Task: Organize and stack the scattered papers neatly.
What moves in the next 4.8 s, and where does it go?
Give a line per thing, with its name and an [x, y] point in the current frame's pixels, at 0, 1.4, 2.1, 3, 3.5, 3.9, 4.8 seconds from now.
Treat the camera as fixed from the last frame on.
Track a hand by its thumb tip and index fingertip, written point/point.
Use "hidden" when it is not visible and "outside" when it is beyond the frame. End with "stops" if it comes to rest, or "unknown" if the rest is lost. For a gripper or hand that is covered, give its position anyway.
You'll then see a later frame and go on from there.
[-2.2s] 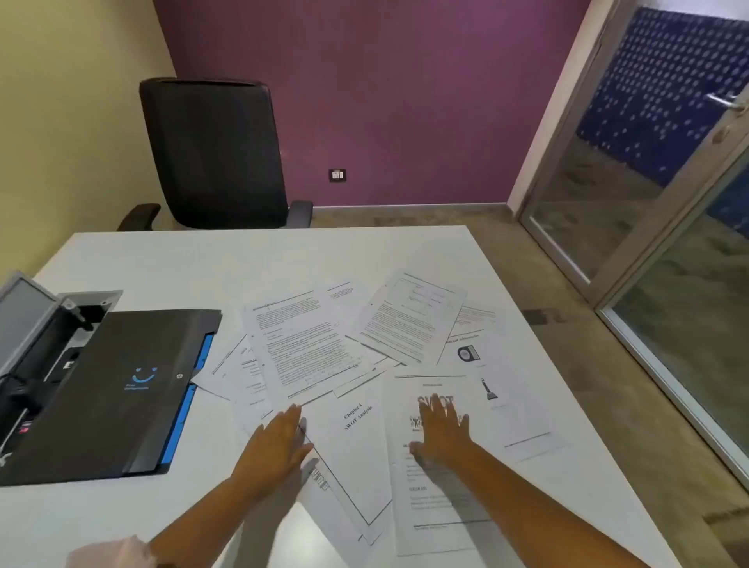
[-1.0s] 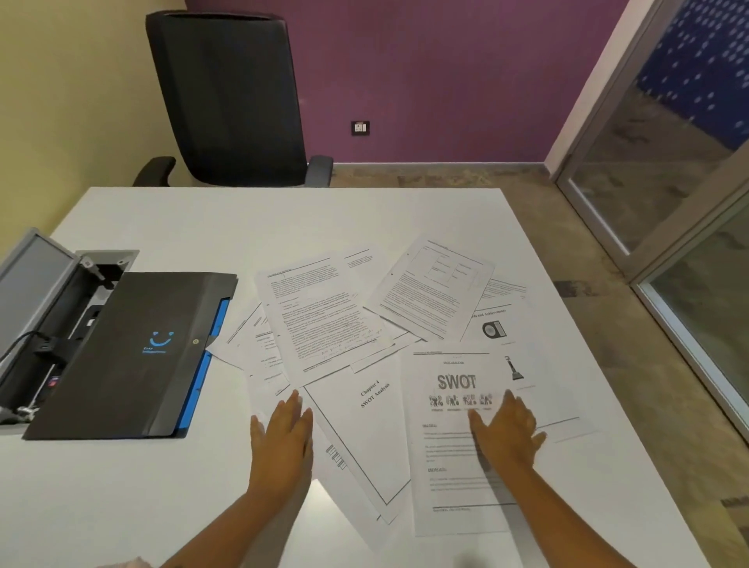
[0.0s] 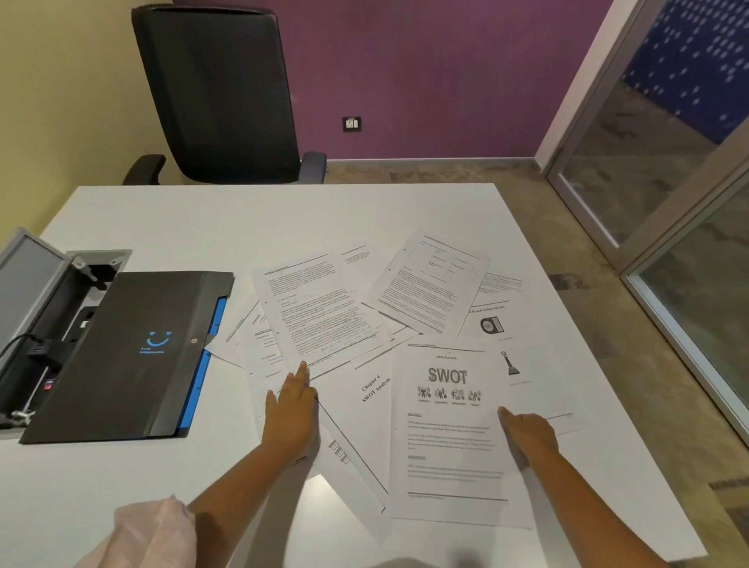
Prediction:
sheet with large SWOT heading: [454, 427] [456, 400] hidden hidden hidden hidden hidden
sheet of dense text paragraphs: [316, 313] [361, 322] [417, 409] [414, 326] [410, 343] [408, 343] [271, 399]
left hand: [307, 402]/[312, 381] [333, 422]/[343, 395] [358, 513]/[359, 494] [361, 321]/[350, 303] [371, 307]/[367, 292] [349, 376]/[347, 367] [212, 448]/[214, 445]
right hand: [503, 409]/[507, 432] [511, 402]/[505, 401] [460, 400]/[458, 395] [458, 337]/[466, 320] [451, 326]/[463, 313] [439, 381]/[441, 369] [437, 407]/[429, 398]

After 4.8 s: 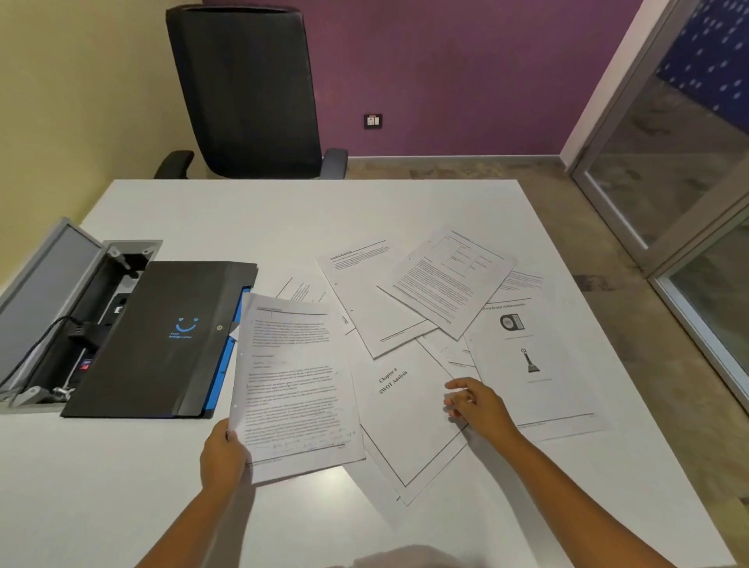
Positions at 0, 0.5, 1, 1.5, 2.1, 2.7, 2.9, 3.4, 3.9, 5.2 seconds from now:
sheet of dense text paragraphs: [293, 384] [286, 370] stops
sheet with two award pictures: [530, 361] [530, 361] [538, 378] [534, 365] [384, 337] [367, 331] [368, 323] [370, 335] [382, 372] hidden
sheet with table and text: [447, 281] [447, 281] [447, 281] [447, 281] [447, 281] [447, 281] [437, 247] [448, 271] [430, 322] [399, 361]
left hand: [235, 430]/[236, 427] [245, 431]/[222, 415] [288, 413]/[279, 396] [317, 408]/[332, 402] [356, 367]/[359, 388] [315, 380]/[318, 385] [313, 381]/[320, 379] [310, 378]/[319, 374] [322, 383]/[325, 376] [345, 374]/[349, 359]
right hand: [454, 400]/[446, 391] [482, 426]/[518, 399] [513, 428]/[529, 398] [538, 417]/[546, 395] [387, 412]/[370, 396] [472, 338]/[469, 337] [460, 331]/[460, 330] [466, 359]/[470, 356] [469, 406]/[471, 405] [464, 391]/[469, 360]

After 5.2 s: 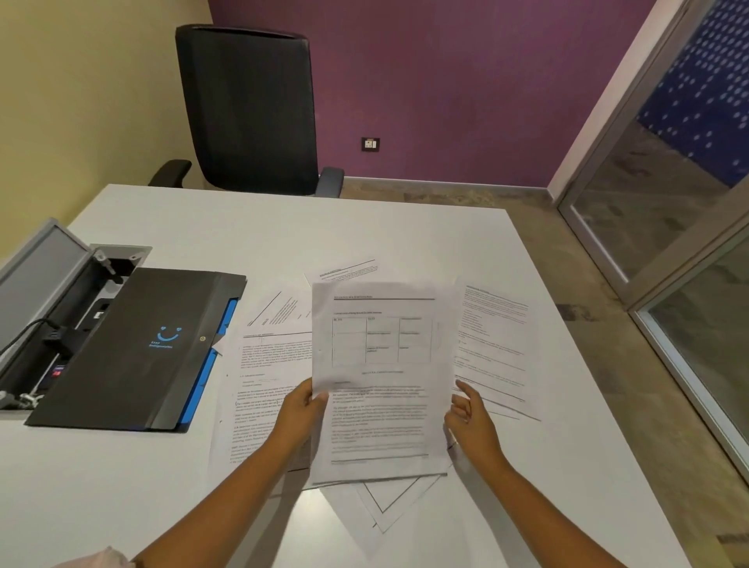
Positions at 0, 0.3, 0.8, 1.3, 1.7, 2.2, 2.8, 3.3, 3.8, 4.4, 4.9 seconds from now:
sheet of dense text paragraphs: [269, 386] [269, 386] [269, 386] [269, 386] [240, 373] [255, 314] hidden hidden hidden hidden hidden
sheet with table and text: [382, 381] [402, 363] [369, 373] [306, 409] [307, 410] [353, 353] [336, 379] [345, 374] [355, 368] [355, 363] [361, 366]
left hand: [328, 392]/[333, 377] [341, 376]/[345, 359] [312, 377]/[316, 376] [255, 431]/[219, 419] [253, 422]/[244, 423] [283, 394]/[284, 374] [296, 382]/[290, 372] [304, 389]/[296, 376] [301, 372]/[298, 350] [326, 340]/[317, 312] [321, 394]/[321, 375]
right hand: [446, 414]/[453, 383] [447, 389]/[443, 375] [416, 395]/[420, 407] [357, 424]/[355, 437] [349, 440]/[345, 428] [386, 410]/[386, 395] [398, 372]/[389, 370] [382, 403]/[386, 393] [393, 382]/[395, 373] [396, 350]/[411, 335] [385, 396]/[392, 383]

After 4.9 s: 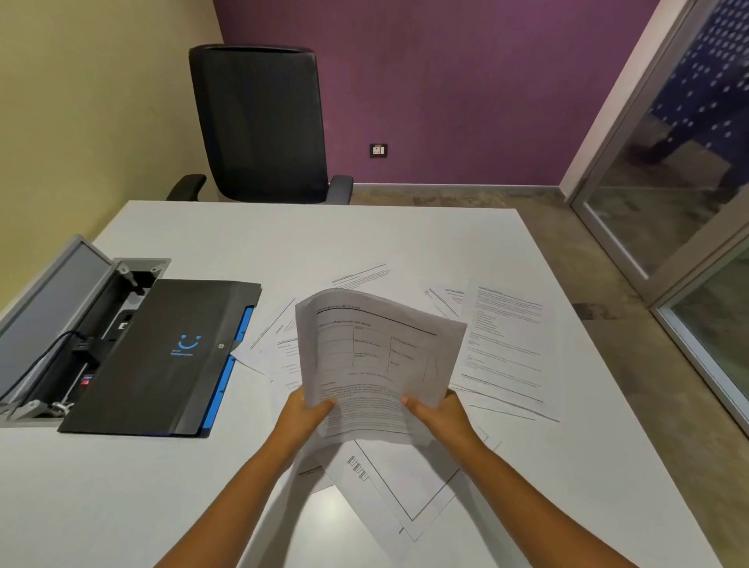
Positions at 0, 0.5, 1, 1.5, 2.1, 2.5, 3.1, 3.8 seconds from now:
sheet with table and text: [374, 369] [320, 368] [271, 427] [280, 425] [284, 418] stops
bordered Chapter 4 title sheet: [410, 471] [412, 417] [417, 412] [416, 413] [413, 424] [446, 429] [508, 379] [444, 360]
left hand: [337, 398]/[336, 379] [279, 405]/[279, 403] [219, 463]/[210, 463] [228, 444]/[226, 439] [228, 436]/[211, 423] [254, 423]/[248, 406] [294, 416]/[296, 410] [338, 415]/[355, 432]
right hand: [399, 398]/[406, 385] [374, 468]/[405, 407] [413, 458]/[428, 405] [454, 438]/[480, 398] [482, 428]/[488, 411] [530, 427]/[526, 423] [572, 435]/[566, 426] [508, 416]/[502, 401]

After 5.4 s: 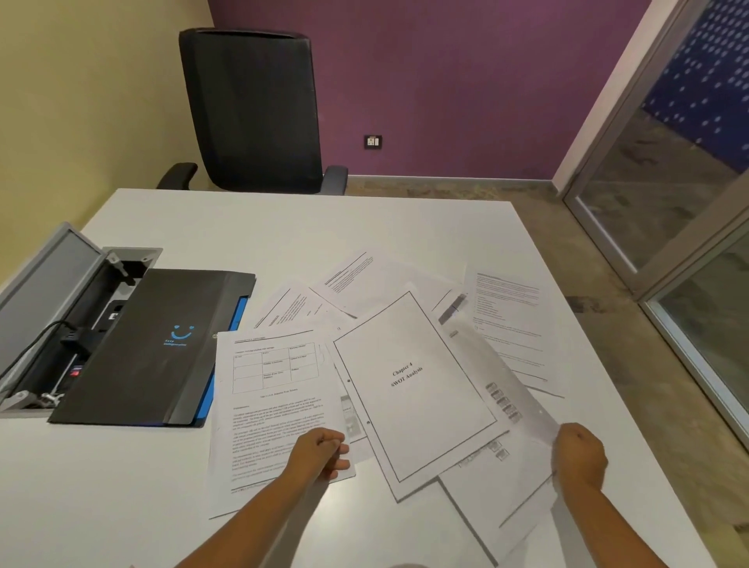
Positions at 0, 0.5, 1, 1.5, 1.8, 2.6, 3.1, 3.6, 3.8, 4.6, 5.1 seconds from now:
bordered Chapter 4 title sheet: [412, 390] [415, 423] [412, 422] [371, 465] [393, 503] hidden hidden hidden hidden hidden hidden
sheet with organization chart: [494, 427] [516, 386] [520, 369] [424, 408] [416, 410] [421, 367] [335, 352] [294, 422] [296, 418] [345, 413] [343, 349]
left hand: [333, 446]/[343, 443] [339, 448]/[351, 450] [341, 460]/[352, 464] [352, 456]/[358, 462] [370, 441]/[372, 432] [369, 383]/[368, 369] [292, 366]/[281, 359] [238, 439]/[220, 440] [255, 432]/[246, 428] [295, 366]/[292, 344] [289, 330]/[287, 305]
right hand: [568, 436]/[554, 443] [592, 441]/[587, 446] [588, 431]/[584, 434] [506, 432]/[497, 438] [465, 447]/[465, 441] [443, 390]/[452, 372] [380, 383]/[385, 359] [353, 425]/[354, 415] [350, 429]/[345, 428] [374, 366]/[378, 351] [376, 338]/[378, 327]

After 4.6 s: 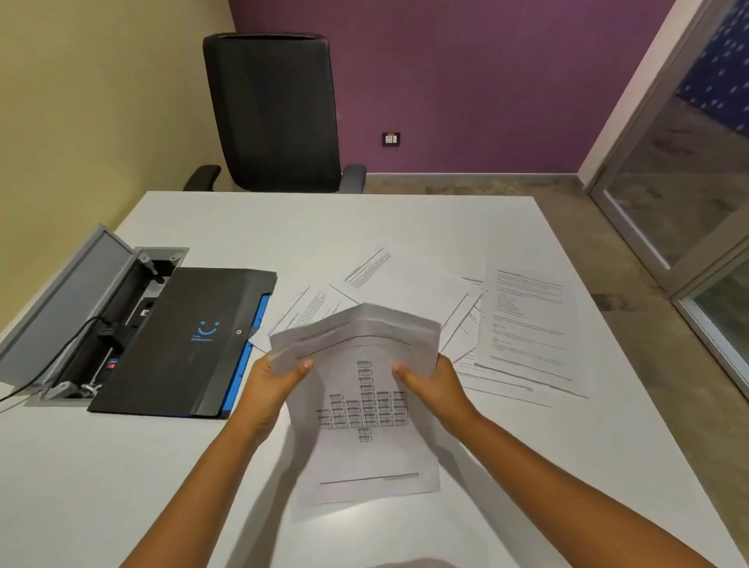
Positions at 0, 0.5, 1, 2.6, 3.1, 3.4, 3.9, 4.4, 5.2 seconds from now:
sheet with organization chart: [364, 408] [362, 345] [363, 360] [297, 428] [301, 424] [296, 417] stops
sheet with bullets and shaded matrix: hidden [353, 443] [353, 443] [475, 436] [491, 443] [477, 408] [451, 343] [381, 364] [393, 369]
left hand: [315, 361]/[312, 340] [309, 326]/[308, 301] [319, 360]/[319, 353] [258, 432]/[250, 432] [246, 423]/[234, 415] [235, 413]/[221, 401] [291, 405]/[299, 405] [320, 406]/[333, 417] [338, 436]/[331, 439]
right hand: [392, 362]/[396, 348] [394, 334]/[397, 324] [399, 396]/[403, 380] [542, 431]/[539, 441] [575, 433]/[565, 440] unknown

